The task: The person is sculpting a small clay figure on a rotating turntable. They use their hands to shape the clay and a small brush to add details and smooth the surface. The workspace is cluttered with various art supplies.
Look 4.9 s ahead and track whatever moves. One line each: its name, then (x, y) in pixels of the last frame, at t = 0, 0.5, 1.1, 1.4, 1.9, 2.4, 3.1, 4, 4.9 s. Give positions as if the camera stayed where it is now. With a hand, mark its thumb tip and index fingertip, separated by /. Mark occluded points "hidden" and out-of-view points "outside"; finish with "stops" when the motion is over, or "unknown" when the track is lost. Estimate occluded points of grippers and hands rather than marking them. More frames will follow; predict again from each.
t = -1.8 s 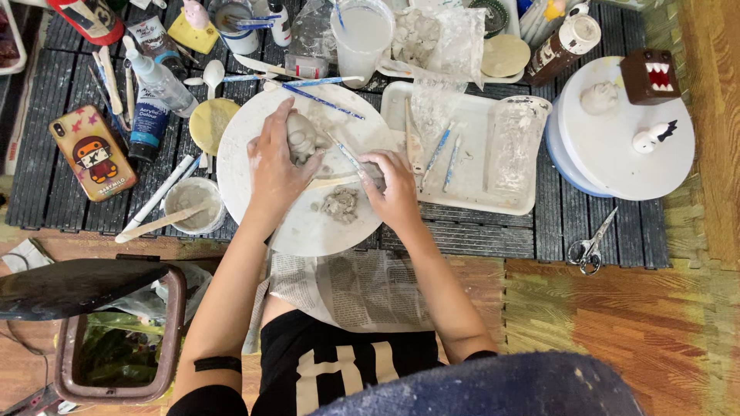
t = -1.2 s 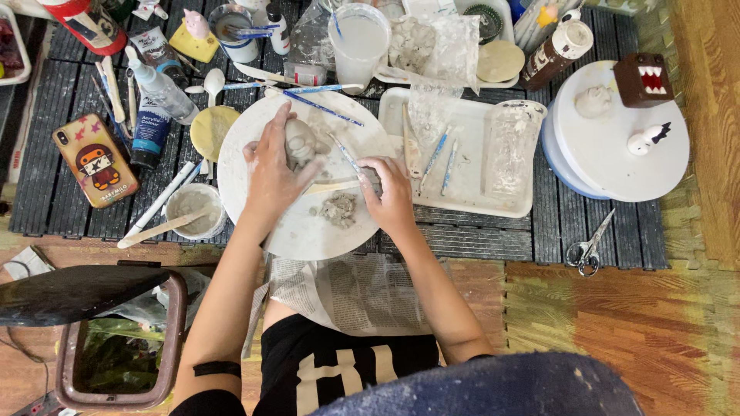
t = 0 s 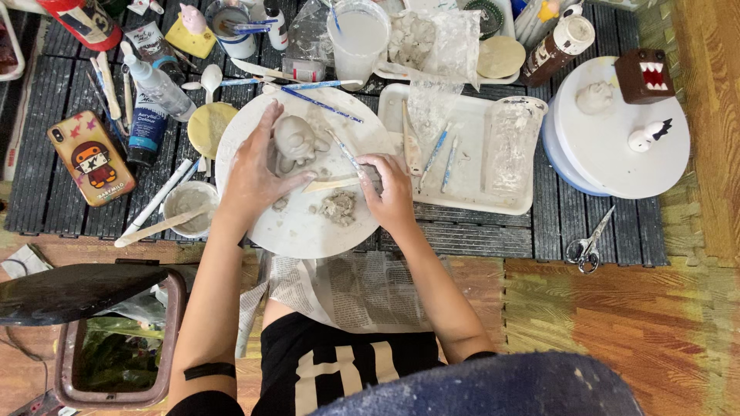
white round turntable: (305, 171) (305, 171) (304, 173) (301, 170) (304, 176) (303, 177) (305, 179) stops
small gray clay figure: (296, 140) (296, 140) (296, 140) (296, 140) (296, 140) (296, 145) (301, 146) (301, 152) (298, 160)
thin clay-covered sculpting tool: (345, 151) (346, 152) (363, 153) (345, 152) (349, 217) (349, 217) (349, 217) (349, 217) hidden
left hand: (312, 179)/(273, 103) (310, 183)/(275, 102) (288, 182)/(245, 107) (268, 218)/(247, 200) (296, 207)/(276, 183) (297, 207)/(269, 180) (302, 212)/(282, 177) (328, 219)/(299, 173) (318, 189)/(275, 136)
right hand: (360, 174)/(360, 160) (360, 173)/(361, 160) (369, 173)/(374, 154) (357, 179)/(359, 161) (317, 171)/(305, 109) (323, 170)/(309, 109) (318, 168)/(302, 115) (369, 180)/(372, 164) (319, 171)/(310, 132)

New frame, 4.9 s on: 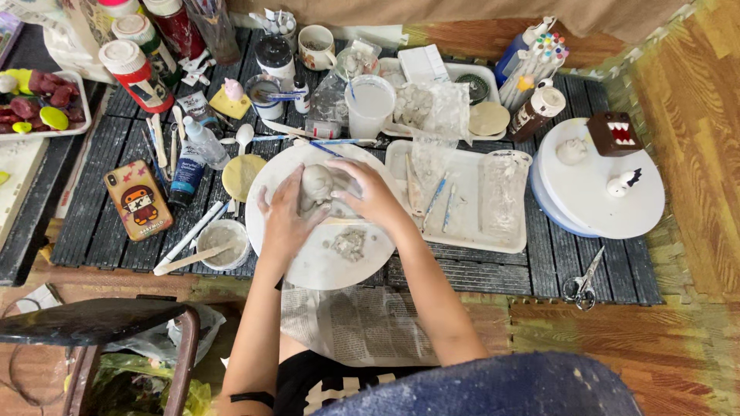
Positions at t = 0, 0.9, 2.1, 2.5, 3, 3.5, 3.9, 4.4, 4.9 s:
right hand: (335, 196)/(330, 162) (327, 195)/(323, 159) (328, 201)/(337, 190) (327, 194)/(334, 189) (329, 198)/(334, 190) (339, 197)/(337, 188) (348, 198)/(332, 190) (346, 197)/(332, 191) (338, 193)/(344, 184)

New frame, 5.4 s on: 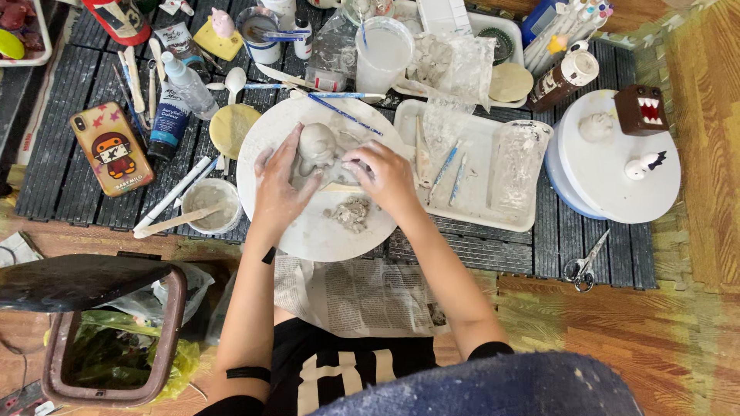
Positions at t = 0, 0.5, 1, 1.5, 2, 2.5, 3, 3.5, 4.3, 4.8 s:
small gray clay figure: (318, 147) (318, 146) (317, 146) (316, 145) (315, 147) (318, 149) (319, 147) (318, 146) (315, 145) (305, 158)
left hand: (322, 177)/(298, 126) (308, 172)/(297, 128) (308, 178)/(296, 129) (307, 180)/(296, 129) (310, 181)/(298, 128) (328, 185)/(302, 126) (328, 179)/(302, 125) (328, 178)/(299, 124) (320, 174)/(297, 127) (296, 191)/(280, 152)
right hand: (343, 167)/(348, 160) (334, 172)/(340, 163) (336, 171)/(340, 164) (339, 169)/(356, 158) (334, 168)/(326, 126) (332, 173)/(324, 136) (344, 175)/(336, 127) (349, 167)/(355, 132) (363, 174)/(364, 165) (353, 180)/(357, 171)

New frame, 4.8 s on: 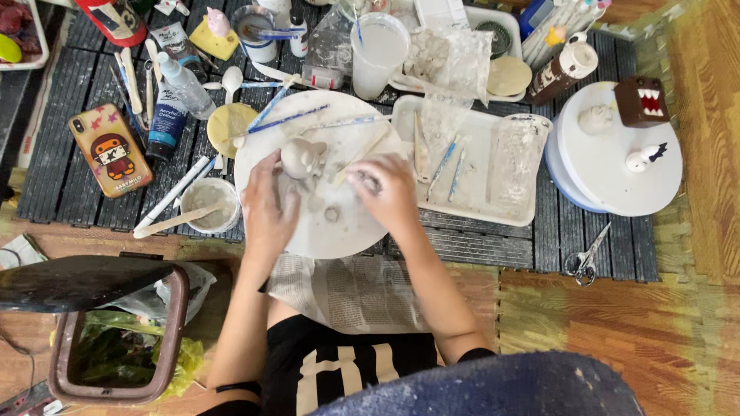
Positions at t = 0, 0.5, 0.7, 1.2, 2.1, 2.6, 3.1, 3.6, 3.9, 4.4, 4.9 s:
small gray clay figure: (301, 158) (300, 167) (300, 167) (300, 166) (319, 147) (329, 144) (333, 141) (353, 133) stops
dark blue flat paintbrush: (284, 119) (284, 119) (284, 119) (284, 119) (284, 119) (284, 119) (284, 119) (284, 119) (391, 139) (390, 151) (384, 155)
light blue clay-stained paintbrush: (271, 105) (271, 105) (271, 105) (271, 105) (271, 105) (271, 105) (271, 105) (271, 105) (271, 105) (271, 105) (412, 129)
thin clay-covered sculpting tool: (350, 122) (350, 122) (350, 122) (350, 122) (350, 122) (394, 171) (404, 168) (393, 213) (368, 201) stops
left hand: (292, 191)/(275, 152) (309, 209)/(275, 168) (310, 209)/(275, 168) (305, 209)/(275, 167) (323, 192)/(291, 141) (332, 173)/(312, 118) (332, 174)/(316, 118) (319, 220)/(299, 182) (345, 253)/(342, 230) (331, 250)/(329, 224) (334, 248)/(333, 222)
right hand: (349, 179)/(353, 170) (323, 182)/(328, 174) (322, 180)/(327, 173) (322, 184)/(326, 174) (377, 194)/(378, 188) (375, 199)/(380, 184) (398, 191)/(396, 175) (392, 206)/(380, 190) (387, 186)/(392, 166) (412, 182)/(420, 167) (400, 159)/(406, 157)

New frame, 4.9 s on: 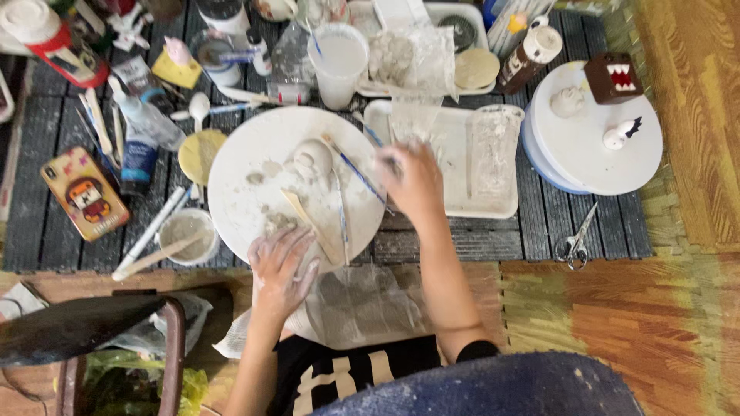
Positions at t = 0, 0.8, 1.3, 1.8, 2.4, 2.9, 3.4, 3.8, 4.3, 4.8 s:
thin blue detail brush: (317, 42) (431, 153) (363, 182) (249, 185) (220, 193) (212, 204) (226, 201) (372, 193) (369, 180) (368, 176)
light blue clay-stained paintbrush: (372, 135) (394, 134) stops
left hand: (317, 261)/(311, 236) (305, 208)/(278, 158) (303, 191)/(289, 137) (180, 242)/(166, 231) (203, 259)/(187, 250) (180, 260)/(156, 248) (194, 257)/(174, 246) (264, 245)/(250, 226) stops
right hand: (374, 162)/(380, 159) (449, 134)/(450, 128) (399, 184)/(394, 174) (257, 192)/(249, 187) (237, 197)/(223, 190) (216, 210)/(198, 209) (237, 205)/(223, 196) (405, 191)/(401, 185) (397, 178)/(393, 173) (395, 174)/(390, 168)

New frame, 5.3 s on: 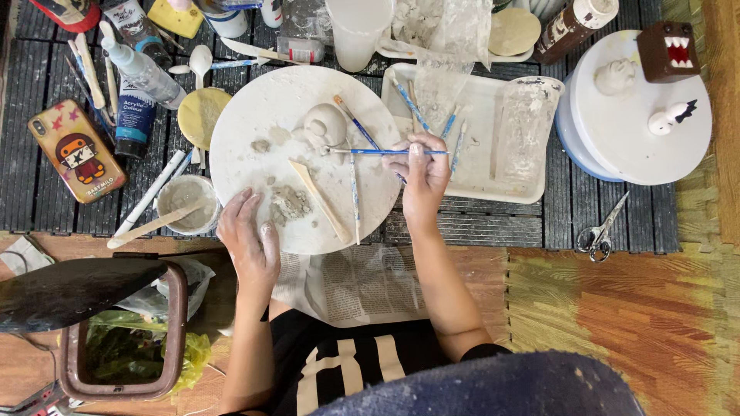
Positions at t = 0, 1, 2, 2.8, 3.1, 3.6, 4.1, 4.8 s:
thin blue detail brush: (385, 151) (379, 174) (372, 162) (381, 162) (378, 165) (392, 163) (387, 163) (395, 149)
right hand: (417, 146)/(414, 138) (393, 174)/(393, 165) (382, 159)/(382, 151) (396, 162)/(394, 152) (385, 162)/(384, 154) (404, 168)/(402, 160) (407, 164)/(405, 152) (416, 153)/(411, 139)

